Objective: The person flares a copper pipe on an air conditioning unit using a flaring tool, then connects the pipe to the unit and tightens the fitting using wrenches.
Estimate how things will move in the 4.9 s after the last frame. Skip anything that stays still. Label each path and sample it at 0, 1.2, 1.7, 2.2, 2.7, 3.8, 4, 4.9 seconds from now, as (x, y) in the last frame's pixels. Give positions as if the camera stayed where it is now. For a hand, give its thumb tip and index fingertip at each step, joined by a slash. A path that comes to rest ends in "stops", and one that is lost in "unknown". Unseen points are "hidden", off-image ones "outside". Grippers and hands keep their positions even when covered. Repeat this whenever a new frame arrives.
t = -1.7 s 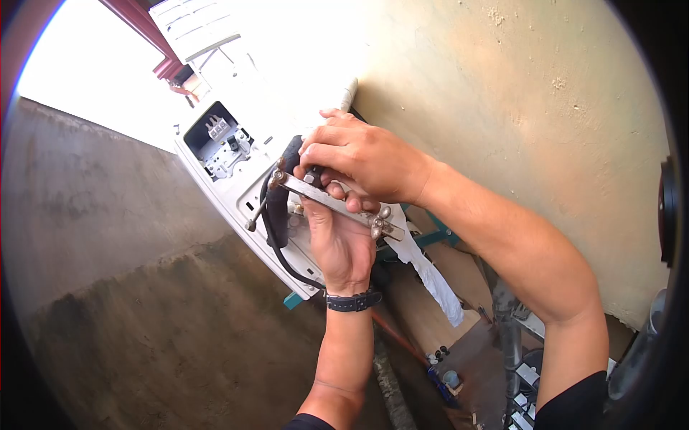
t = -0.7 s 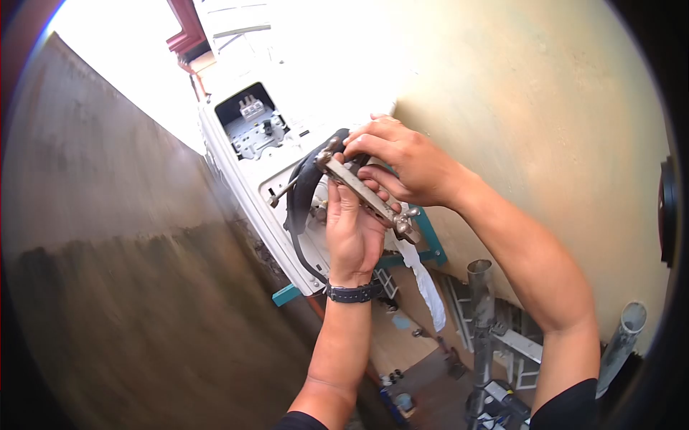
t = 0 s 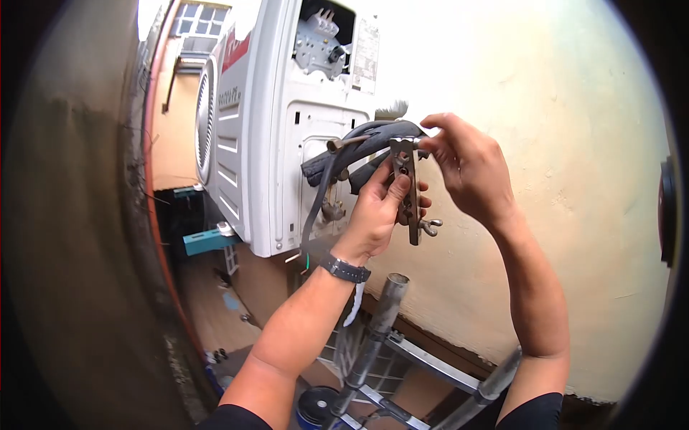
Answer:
metal flaring bar with wing nuts: (407, 188) (391, 188) (388, 188) (388, 188) (392, 190) (396, 192) (384, 186) (381, 189)
left hand: (406, 176)/(412, 158) (389, 167)/(402, 154) (390, 170)/(401, 151) (379, 165)/(395, 151) (386, 174)/(398, 163) (388, 176)/(398, 163) (378, 167)/(389, 156) (375, 170)/(386, 159)
right hand: (426, 144)/(430, 131) (406, 150)/(417, 127) (399, 148)/(411, 127) (395, 230)/(417, 211) (411, 236)/(419, 234) (416, 212)/(412, 228) (396, 232)/(403, 208) (399, 235)/(410, 209)

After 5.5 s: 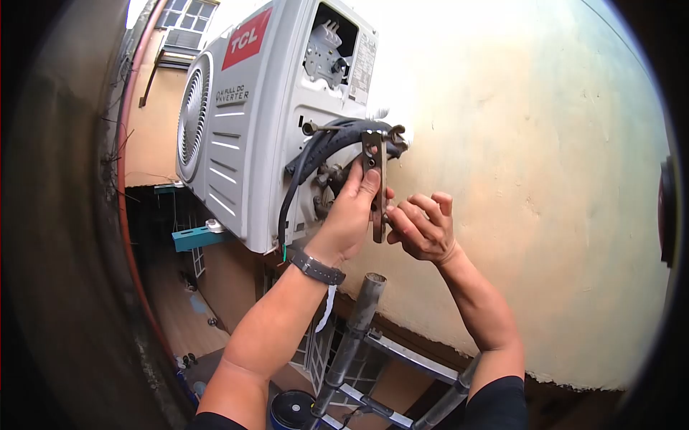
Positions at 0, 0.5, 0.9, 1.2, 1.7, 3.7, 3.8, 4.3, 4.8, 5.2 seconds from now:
left hand: (372, 168)/(382, 162) (374, 172)/(383, 162) (377, 174)/(382, 162) (377, 171)/(386, 166) (370, 191)/(369, 176) outside outside (306, 335)/(306, 327) (311, 327)/(311, 326) (305, 323)/(304, 322)
right hand: (386, 230)/(392, 208) (391, 238)/(389, 208) (396, 213)/(400, 218) (396, 209)/(393, 217) (404, 203)/(399, 231) (441, 235)/(445, 233) (422, 245)/(432, 234) (323, 336)/(329, 319) (362, 325)/(336, 326) (344, 361)/(353, 310)

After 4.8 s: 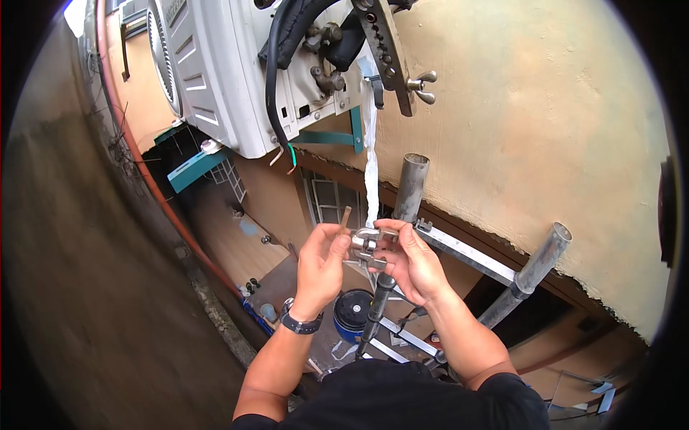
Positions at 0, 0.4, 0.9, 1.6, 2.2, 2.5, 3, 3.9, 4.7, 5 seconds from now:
metal flaring bar with wing nuts: (388, 52) (388, 52) (388, 52) (388, 52) (397, 48) (401, 57) (401, 50) (404, 57) (398, 62) (403, 63)
silver flaring yoke with T-handle: (366, 246) (361, 243) (367, 244) (336, 130) (375, 45) (388, 39) (381, 20) (397, 21) (392, 27) (383, 37)
left hand: (345, 235)/(347, 232) (337, 232)/(338, 229) (339, 236)/(339, 233) (330, 152)/(322, 143) (348, 37)/(384, 33) (356, 28)/(395, 30) (376, 0)/(385, 24) (351, 23)/outside (425, 106)/(445, 71) (332, 76)/(332, 51)
right hand: (406, 224)/(376, 227) (389, 275)/(393, 206) (378, 278)/(373, 231) (408, 108)/(425, 42) (437, 18)/(387, 4) (443, 31)/(392, 20) outside outside/(388, 4) outside/(378, 7) outside/(384, 18)

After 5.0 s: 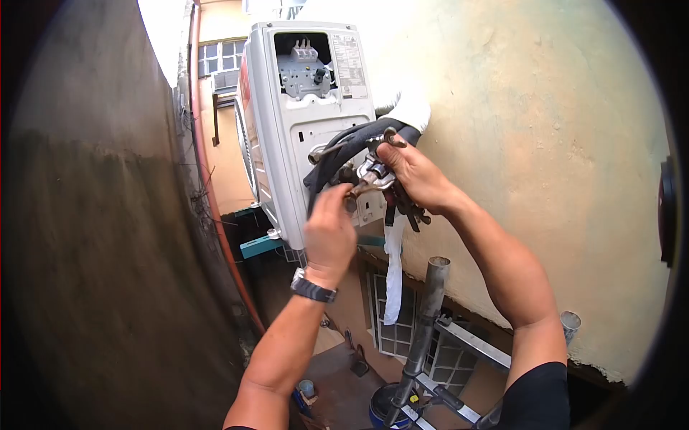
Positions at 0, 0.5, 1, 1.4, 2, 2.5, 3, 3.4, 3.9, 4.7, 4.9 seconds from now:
metal flaring bar with wing nuts: (399, 188) (399, 190) (399, 193) (396, 194) (396, 193) (386, 166) (401, 189) (393, 186) (390, 194) (394, 191) (397, 180)
silver flaring yoke with T-handle: (372, 175) (372, 176) (374, 178) (371, 177) (371, 176) (365, 176) (375, 169) (369, 164) (364, 176) (367, 174) (374, 159)
left hand: (340, 204)/(341, 187) (329, 186)/(328, 164) (393, 206)/(388, 195) (376, 193)/(354, 176) (360, 226)/(351, 201) (377, 184)/(408, 199) (360, 219)/(352, 219) (355, 212)/(360, 218) (362, 142)/(353, 134) (377, 231)/(373, 230) (349, 212)/(342, 200)
right hand: (376, 148)/(375, 159) (380, 146)/(378, 159) (378, 148)/(376, 157) (379, 146)/(375, 152) (375, 145)/(373, 156) (369, 147)/(368, 151) (378, 140)/(380, 159) (369, 138)/(370, 155) (367, 145)/(365, 157) (371, 145)/(371, 160) (372, 132)/(370, 150)

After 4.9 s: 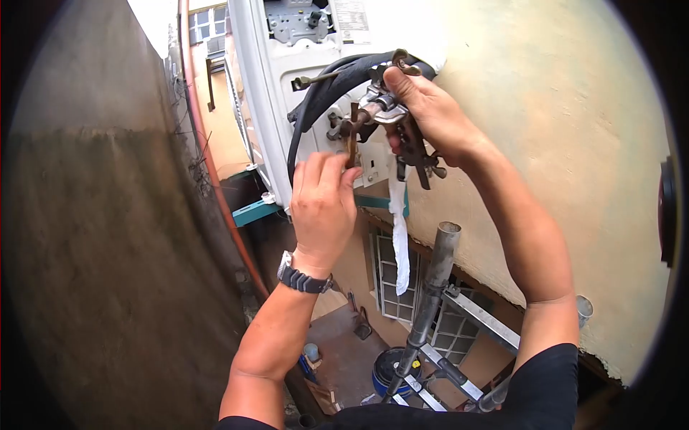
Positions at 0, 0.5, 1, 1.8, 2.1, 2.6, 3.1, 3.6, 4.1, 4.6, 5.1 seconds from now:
metal flaring bar with wing nuts: (410, 132) (402, 148) (403, 143) (396, 142) (395, 144) (397, 149) (399, 153) (398, 145) (396, 146) (399, 151) (402, 157)
silver flaring yoke with T-handle: (381, 107) (374, 126) (384, 123) (366, 121) (367, 128) (364, 127) (365, 133) (370, 124) stops
left hand: (352, 170)/(344, 157) (358, 128)/(350, 126) (364, 27)/(362, 46) (351, 179)/(344, 174) (357, 169)/(346, 151) (339, 65)/(345, 77) (437, 220)/(419, 197) (402, 173)/(393, 171) (356, 161)/(356, 151) (331, 97)/(331, 107) (395, 85)/(369, 101)
right hand: (380, 75)/(377, 97) (376, 92)/(374, 109) (381, 87)/(370, 99) (376, 87)/(371, 105) (374, 92)/(369, 106) (377, 96)/(367, 105) (376, 99)/(366, 107) (381, 95)/(370, 99) (376, 91)/(367, 100) (381, 98)/(372, 109) (377, 97)/(370, 101)

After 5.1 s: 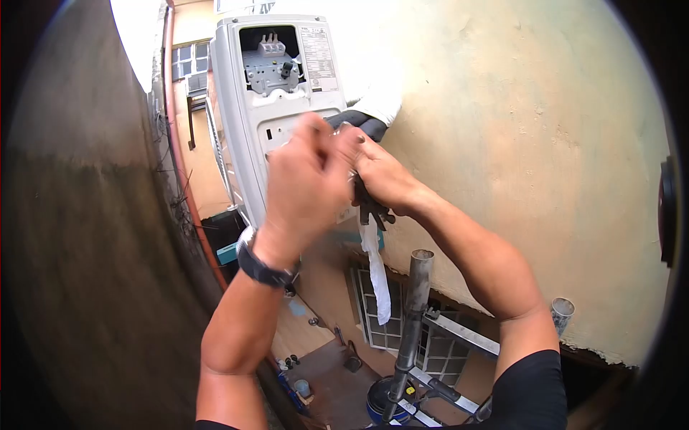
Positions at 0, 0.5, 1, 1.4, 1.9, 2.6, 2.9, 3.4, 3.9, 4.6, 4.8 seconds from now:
metal flaring bar with wing nuts: (366, 195) (356, 178) (364, 183) (363, 184) (360, 180) (363, 187) (362, 186) (360, 189) (359, 187) (363, 194) (360, 193)
left hand: (352, 136)/(331, 152) (316, 213)/(356, 200) (367, 217)/(350, 220) (353, 217)/(336, 219) (334, 203)/(323, 202) (327, 204)/(300, 163) (322, 217)/(296, 156) (313, 173)/(308, 171) (293, 140)/(296, 139) (340, 150)/(325, 148) (338, 170)/(320, 173)

